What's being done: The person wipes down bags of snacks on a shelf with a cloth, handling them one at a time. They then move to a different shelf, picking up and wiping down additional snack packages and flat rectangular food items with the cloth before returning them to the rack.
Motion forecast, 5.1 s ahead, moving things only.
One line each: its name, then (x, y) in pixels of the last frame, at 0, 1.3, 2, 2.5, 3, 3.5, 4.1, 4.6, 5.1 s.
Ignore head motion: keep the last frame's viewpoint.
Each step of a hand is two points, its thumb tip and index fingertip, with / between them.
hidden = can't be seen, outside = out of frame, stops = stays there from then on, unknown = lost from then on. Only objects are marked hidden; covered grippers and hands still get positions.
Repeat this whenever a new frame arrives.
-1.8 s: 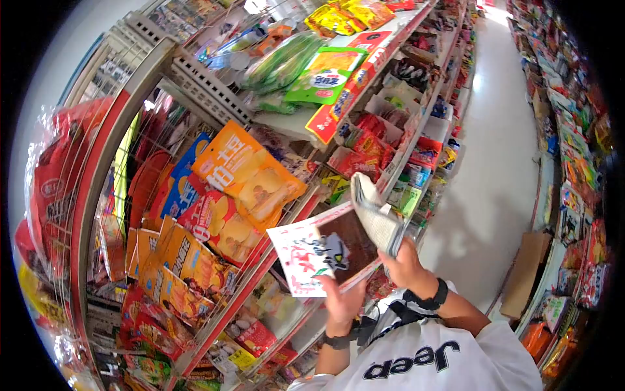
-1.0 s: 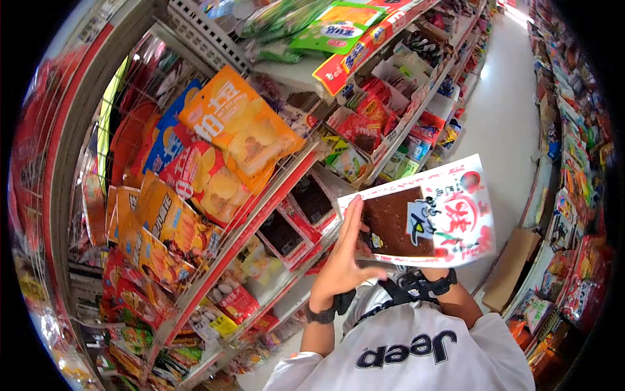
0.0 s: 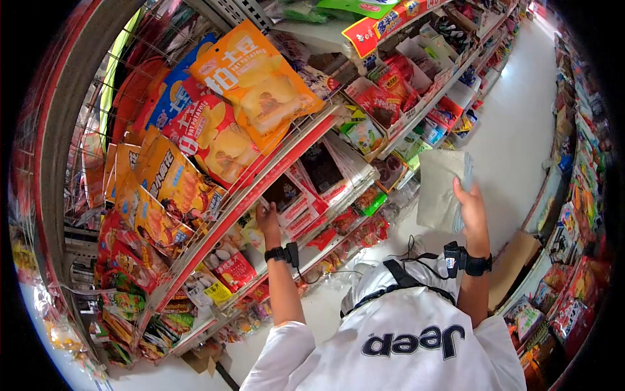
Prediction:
folded grey-white cloth: (442, 191) (485, 208) (491, 209) (474, 185) (406, 174) (426, 156) (395, 182) (406, 162) (410, 154)
flat white-and-red packet of brown snack: (288, 198) (316, 198) stops
flat white-and-red packet of brown snack: (322, 168) (332, 164) (346, 161) (381, 177) (465, 194) (514, 202) (499, 145) (523, 210) (533, 207)
left hand: (271, 205)/(261, 203) (327, 175)/(316, 178) (320, 174)/(309, 173) (310, 167)/(317, 164) (362, 195)/(378, 180) (376, 185)/(397, 164) (351, 187)/(372, 168) (355, 190)/(380, 171) (360, 185)/(387, 165)
right hand: (456, 179)/(448, 181) (502, 203)/(495, 206) (504, 208)/(496, 210) (506, 198)/(486, 182) (404, 221)/(403, 186) (415, 201)/(419, 163) (392, 232)/(390, 191) (402, 207)/(402, 168) (399, 196)/(400, 160)

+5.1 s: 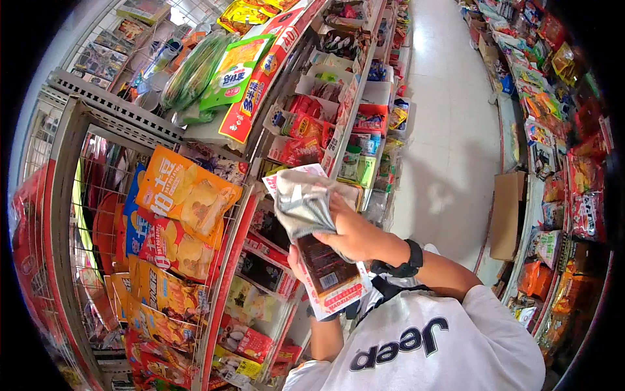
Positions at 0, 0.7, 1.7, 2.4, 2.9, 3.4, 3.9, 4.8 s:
folded grey-white cloth: (310, 203) (293, 223) (297, 228) (299, 243) (327, 235) (354, 215) (385, 183) (319, 227)
flat white-and-red packet of brown snack: (317, 249) (308, 256) (299, 250) (276, 223) (283, 251) (311, 245) (282, 239) (326, 225)
left hand: (284, 247)/(301, 219) (276, 252)/(289, 224) (259, 247)/(278, 219) (264, 251)/(281, 226) (248, 255)/(258, 216) (300, 246)/(300, 236) (274, 267)/(285, 245) (294, 262)/(314, 227)
right hand: (318, 241)/(303, 213) (310, 263)/(289, 237) (315, 267)/(298, 238) (320, 274)/(299, 246) (343, 245)/(327, 239) (378, 193)/(351, 201) (418, 174)/(388, 174) (334, 268)/(318, 241)

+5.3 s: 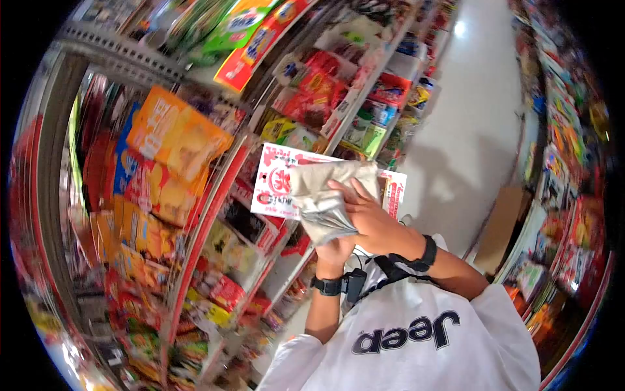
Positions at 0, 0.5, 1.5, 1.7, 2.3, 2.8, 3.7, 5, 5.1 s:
folded grey-white cloth: (328, 198) (392, 198) (408, 165) (412, 170) (401, 180) (403, 181) (399, 153) (333, 141) (352, 138)
flat white-and-red packet of brown snack: (322, 188) (298, 229) (239, 222) stops
flat white-and-red packet of brown snack: hidden (258, 179) (258, 179) (258, 179) (261, 177) (262, 175) (245, 197) (252, 185) (258, 185)
left hand: (305, 216)/(329, 191) (307, 245)/(298, 231) (288, 189)/(273, 190) (293, 180)/(267, 184) (296, 175)/(274, 175) (299, 180)/(293, 182) (253, 210)/(251, 203) (290, 192)/(308, 178) (293, 194)/(312, 179)
right hand: (343, 237)/(329, 212) (407, 193)/(413, 198) (422, 165)/(428, 172) (427, 172)/(432, 178) (411, 176)/(421, 185) (415, 179)/(426, 190) (409, 159)/(407, 159) (338, 167)/(335, 147) (344, 156)/(344, 143)

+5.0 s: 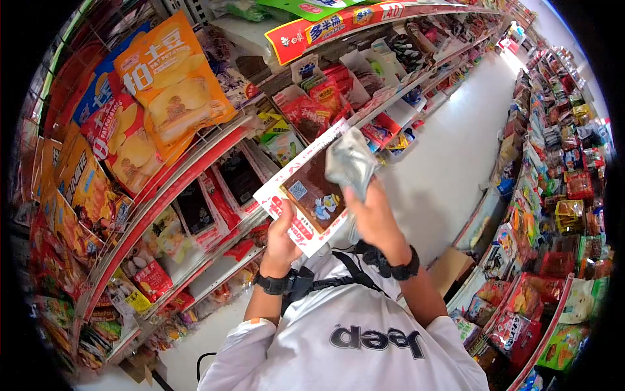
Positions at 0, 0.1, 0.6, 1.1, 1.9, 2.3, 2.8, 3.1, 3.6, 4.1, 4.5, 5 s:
folded grey-white cloth: (351, 163) (367, 167) (352, 169) (343, 182) (359, 183) (378, 157) (370, 163) (401, 179) (340, 178) (373, 172) (334, 180) (329, 158)
flat white-and-red packet of brown snack: (312, 190) (317, 191) (318, 203) (313, 210) (286, 107) (328, 156) (314, 179) (289, 172) (294, 166) (279, 165) (285, 156) (307, 161)
left hand: (283, 199)/(307, 191) (285, 203)/(310, 194) (268, 207)/(297, 193) (281, 205)/(307, 191) (295, 226)/(302, 171) (310, 187)/(293, 166) (279, 169)/(283, 160) (264, 178)/(278, 170) (272, 175)/(301, 160) (252, 174)/(277, 157) (279, 175)/(314, 163) (305, 183)/(331, 177)
right hand: (347, 192)/(348, 170) (355, 182)/(354, 168) (348, 205)/(347, 175) (332, 225)/(333, 193) (380, 175)/(362, 175) (381, 182)/(359, 173) (387, 176)/(363, 174) (406, 177)/(398, 174) (330, 218)/(332, 194) (368, 183)/(365, 182) (316, 213)/(315, 187) (316, 194)/(313, 169)

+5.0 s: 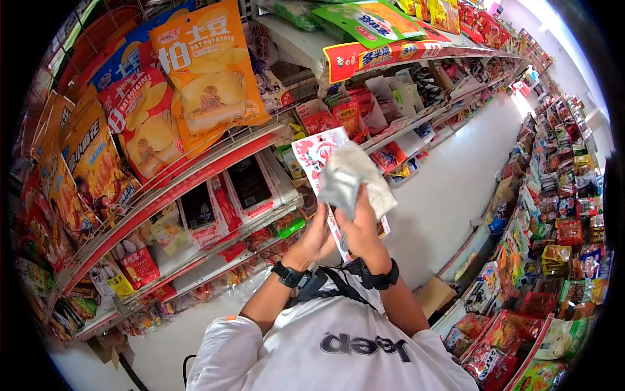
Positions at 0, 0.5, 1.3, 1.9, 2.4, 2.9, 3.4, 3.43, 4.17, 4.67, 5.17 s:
folded grey-white cloth: (353, 181) (344, 191) (370, 234) (363, 242) (362, 243) (368, 246) (371, 248) (371, 247) (364, 238) (349, 214) (361, 208)
flat white-and-red packet of brown snack: (332, 181) (320, 179) (204, 208) (205, 207) (208, 203) hidden hidden hidden hidden hidden hidden
stack of white-and-red snack packets: hidden hidden hidden hidden hidden (222, 197) (222, 197) (222, 197) (248, 200) (311, 207) (313, 210)
left hand: (323, 201)/(347, 198) (310, 197)/(337, 192) (198, 209)/(180, 202) (203, 215)/(181, 221) (212, 213)/(183, 216) (225, 206)/(196, 211) (222, 204)/(197, 211) (223, 203)/(199, 210) (240, 212)/(237, 201) (311, 232)/(306, 212) (291, 222)/(287, 215)
right hand: (336, 213)/(335, 189) (338, 222)/(334, 209) (390, 233)/(388, 234) (383, 238)/(377, 238) (381, 240)/(377, 245) (385, 244)/(383, 244) (387, 246)/(385, 248) (388, 245)/(385, 248) (383, 232)/(380, 235) (339, 222)/(340, 208) (339, 227)/(336, 208)

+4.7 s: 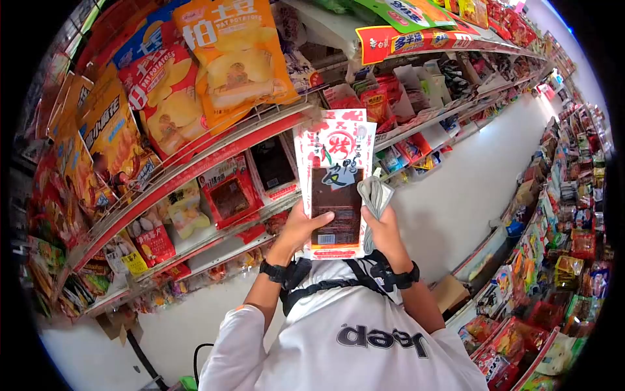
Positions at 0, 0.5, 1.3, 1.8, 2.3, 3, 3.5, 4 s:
folded grey-white cloth: (374, 200) (386, 195) (348, 194) (354, 199) (362, 198) (370, 201) (371, 200) (366, 203)
stack of white-and-red snack packets: (335, 191) (337, 195) (270, 171) (274, 175) (274, 165) stops
left hand: (333, 216)/(330, 196) (314, 205)/(310, 198) (270, 185)/(258, 195) (260, 190)/(264, 183) (267, 171)/(265, 186) (256, 162)/(253, 166) (263, 156)/(252, 160) (285, 155)/(256, 146)
right hand: (363, 209)/(365, 194) (362, 213)/(361, 194) (357, 205)/(360, 191) (364, 210)/(367, 195) (370, 209)/(374, 197) (377, 212)/(380, 201) (379, 211)/(382, 198) (373, 206)/(375, 195)

